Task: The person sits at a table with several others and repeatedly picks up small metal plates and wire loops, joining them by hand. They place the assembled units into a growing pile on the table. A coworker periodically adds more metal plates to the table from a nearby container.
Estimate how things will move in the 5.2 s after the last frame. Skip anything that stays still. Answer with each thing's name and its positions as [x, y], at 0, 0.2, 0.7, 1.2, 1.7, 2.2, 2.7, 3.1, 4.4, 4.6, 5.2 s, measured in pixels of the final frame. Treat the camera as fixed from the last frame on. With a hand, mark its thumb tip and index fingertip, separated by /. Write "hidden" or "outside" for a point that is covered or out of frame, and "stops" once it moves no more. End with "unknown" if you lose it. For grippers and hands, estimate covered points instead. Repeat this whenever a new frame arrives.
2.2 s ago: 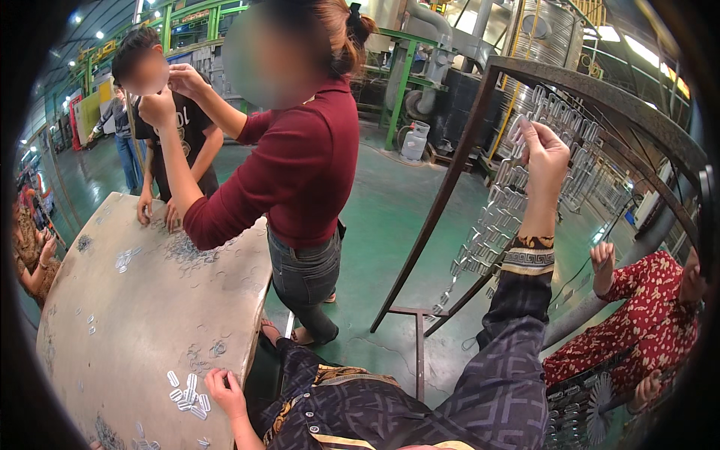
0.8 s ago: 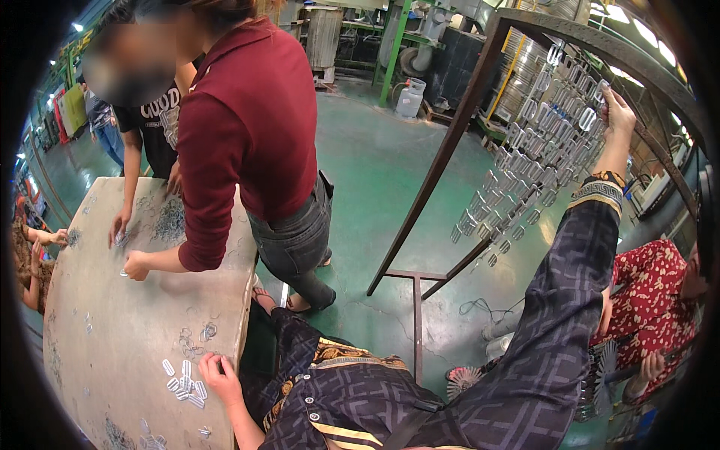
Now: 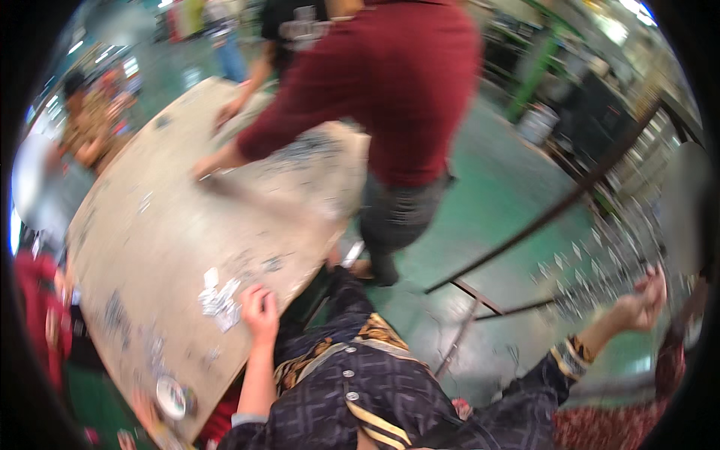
small bunch of linked metal plates: hidden hidden hidden hidden hidden hidden [244, 290] [251, 290] [222, 321] [224, 325] [237, 295]
slotted oval metal plate: hidden hidden hidden hidden hidden hidden hidden hidden [227, 302] [230, 307] [232, 286]
left hand: [268, 297]/[265, 294] [259, 302]/[256, 301] [268, 308]/[262, 305] [266, 293]/[260, 292] [273, 289]/[269, 287] [256, 327]/[254, 324] [258, 335]/[256, 334] [254, 328]/[252, 327] [219, 330]/[214, 328] [223, 327]/[218, 325] [241, 308]/[235, 307]
right hand: [657, 281]/[659, 265] [537, 243]/[535, 225] [294, 284]/[296, 279] [303, 255]/[303, 252] [303, 255]/[302, 249] [264, 285]/[258, 277] [251, 293]/[245, 283] [252, 294]/[251, 288] [236, 310]/[234, 304] [239, 311]/[238, 307] [237, 285]/[237, 283]

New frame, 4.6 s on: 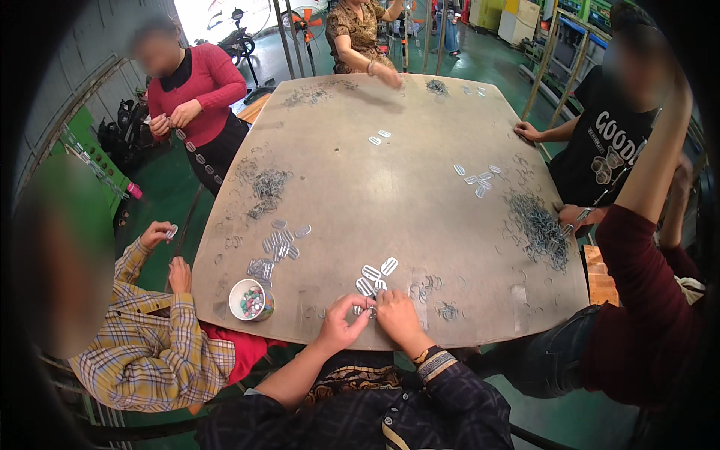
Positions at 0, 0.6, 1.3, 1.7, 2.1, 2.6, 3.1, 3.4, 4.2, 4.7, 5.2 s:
small bunch of linked metal plates: [369, 312] [406, 306] [492, 296] [492, 305] [459, 308] [416, 306] [358, 307] [357, 314] [410, 324] [429, 359] [431, 379]
slotted oval metal plate: [379, 295] [408, 296] hidden hidden hidden hidden hidden hidden hidden hidden hidden
slotted oval metal plate: hidden hidden hidden hidden hidden hidden [388, 289] [388, 288] [414, 315] hidden hidden
left hand: [367, 312]/[365, 307] [398, 318]/[395, 313] [414, 302]/[413, 298] [405, 309]/[406, 306] [414, 302]/[413, 301] [411, 313]/[408, 308] [356, 309]/[347, 306] [354, 319]/[346, 315] [402, 341]/[401, 336] [413, 368]/[422, 349] [397, 286]/[398, 276]
right hand: [383, 305]/[384, 302] [413, 300]/[414, 296] [497, 300]/[501, 296] [497, 310]/[501, 305] [466, 312]/[469, 306] [421, 314]/[423, 307] [383, 302]/[388, 286] [381, 299]/[387, 281] [414, 321]/[424, 308] [434, 359]/[440, 352] [433, 384]/[438, 378]

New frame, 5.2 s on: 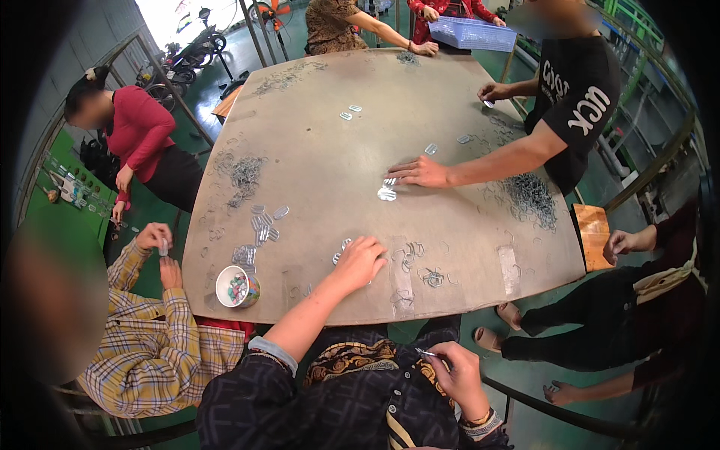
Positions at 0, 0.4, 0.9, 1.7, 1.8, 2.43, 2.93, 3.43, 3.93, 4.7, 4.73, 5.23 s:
small bunch of linked metal plates: [425, 353] [419, 350] [419, 343] [431, 342] [431, 342] [422, 347] [422, 345] [415, 349] [416, 345] [413, 349] [413, 348] [434, 337]
slotted oval metal plate: hidden hidden hidden hidden hidden hidden hidden hidden [402, 283] [400, 285] [407, 286] [440, 328]
group of slotted metal plates: [387, 190] [387, 190] [387, 190] [387, 190] [387, 190] [381, 210] [379, 252] [377, 259] [369, 262] stops
left hand: [383, 261]/[383, 251] [396, 266]/[396, 260] [409, 274]/[407, 272] [426, 345]/[426, 339] [426, 347]/[428, 339] [416, 227]/[411, 203] [402, 198]/[398, 181] [391, 281]/[396, 267] [410, 351]/[412, 345] [410, 351]/[408, 347] [411, 351]/[409, 347] [426, 348]/[424, 343]
right hand: [428, 358]/[432, 352] [419, 354]/[423, 348] [419, 345]/[423, 340] [428, 345]/[433, 341] [429, 346]/[434, 342] [427, 351]/[431, 349] [425, 351]/[428, 349] [417, 352]/[421, 348] [415, 348]/[419, 344] [401, 289]/[406, 279] [405, 292]/[409, 283] [435, 335]/[436, 328]

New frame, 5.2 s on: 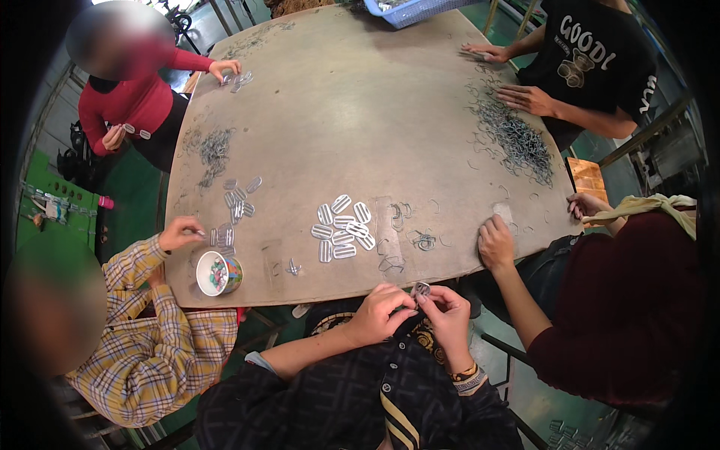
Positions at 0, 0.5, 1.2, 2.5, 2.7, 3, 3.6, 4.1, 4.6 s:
small bunch of linked metal plates: [417, 299] [414, 302] [417, 299] [404, 306] [402, 306] [405, 302] [411, 290] [415, 295] [414, 300]
slotted oval metal plate: [366, 240] [366, 240] hidden [365, 236] [360, 229] [369, 240] [411, 286] hidden hidden
left hand: [410, 312]/[407, 307] [405, 310]/[405, 305] [407, 254]/[403, 249] [402, 313]/[396, 308] [400, 312]/[394, 307] [403, 309]/[398, 304] [408, 307]/[402, 301] [408, 308]/[405, 302] [398, 294]/[402, 282]
right hand: [418, 297]/[419, 290] [419, 304]/[420, 298] [422, 303]/[425, 298] [369, 245]/[373, 232] [363, 234]/[367, 222] [377, 246]/[380, 237] [415, 291]/[418, 285] [419, 300]/[421, 296] [419, 305]/[421, 301]

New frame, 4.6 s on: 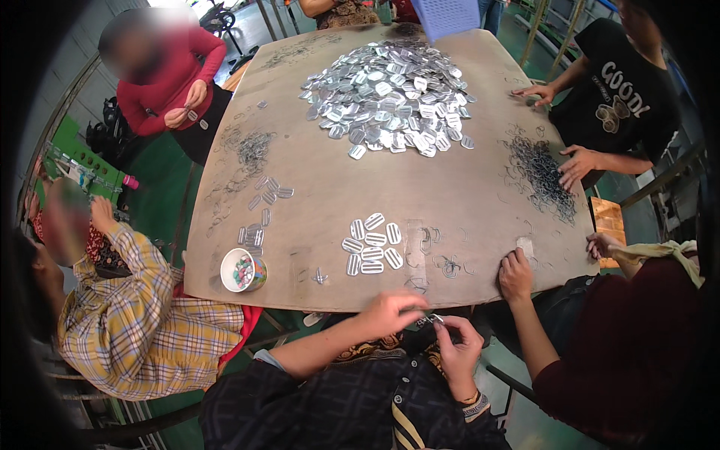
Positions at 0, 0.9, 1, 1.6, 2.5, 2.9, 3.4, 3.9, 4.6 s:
small bunch of linked metal plates: [433, 319] [428, 313] [426, 316] [422, 314] [416, 320] [421, 312] [431, 300] [431, 308] [434, 315]
slotted oval metal plate: [394, 258] [394, 258] [394, 258] [394, 258] [393, 254] [428, 283] [436, 296] hidden hidden
left hand: [416, 313]/[423, 301] [420, 315]/[421, 310] [420, 321]/[420, 315] [416, 317]/[417, 313] [408, 323]/[409, 320] [414, 316]/[417, 311] [420, 317]/[422, 310] [420, 320]/[420, 313] [423, 260]/[426, 253]
right hand: [437, 325]/[441, 320] [431, 318]/[435, 314] [428, 318]/[433, 314] [423, 318]/[427, 313] [390, 259]/[396, 247] [425, 279]/[430, 270] [435, 301]/[439, 296] [435, 313]/[438, 309] [434, 317]/[440, 315]

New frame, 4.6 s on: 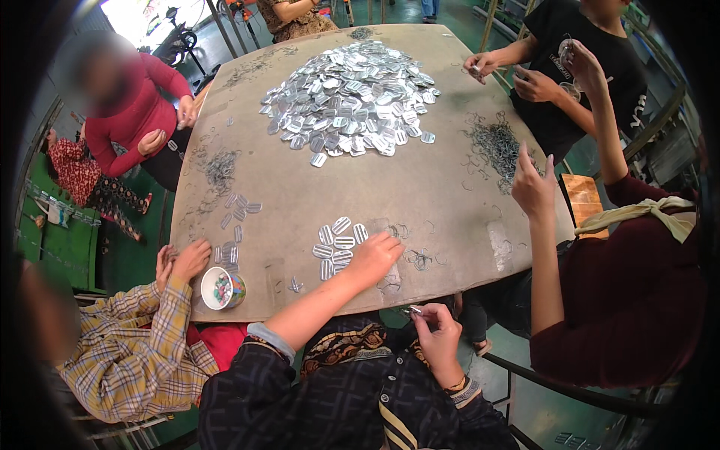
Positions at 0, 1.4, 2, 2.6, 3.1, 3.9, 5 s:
small bunch of linked metal plates: [414, 312] [399, 311] [395, 325] [405, 315] [423, 317] [433, 324] [427, 326]
slotted oval metal plate: [360, 233] [360, 233] [359, 232] [408, 290] hidden hidden hidden
left hand: [396, 257]/[399, 250] [394, 316]/[390, 312] [391, 330]/[384, 328] [400, 323]/[396, 319] [416, 337]/[408, 332] [420, 255]/[421, 251] [418, 334]/[419, 326]
right hand: [415, 314]/[421, 311] [401, 316]/[406, 309] [362, 244]/[364, 224] [405, 293]/[405, 277] [427, 320]/[430, 304] [435, 329]/[441, 313] [425, 331]/[432, 313]

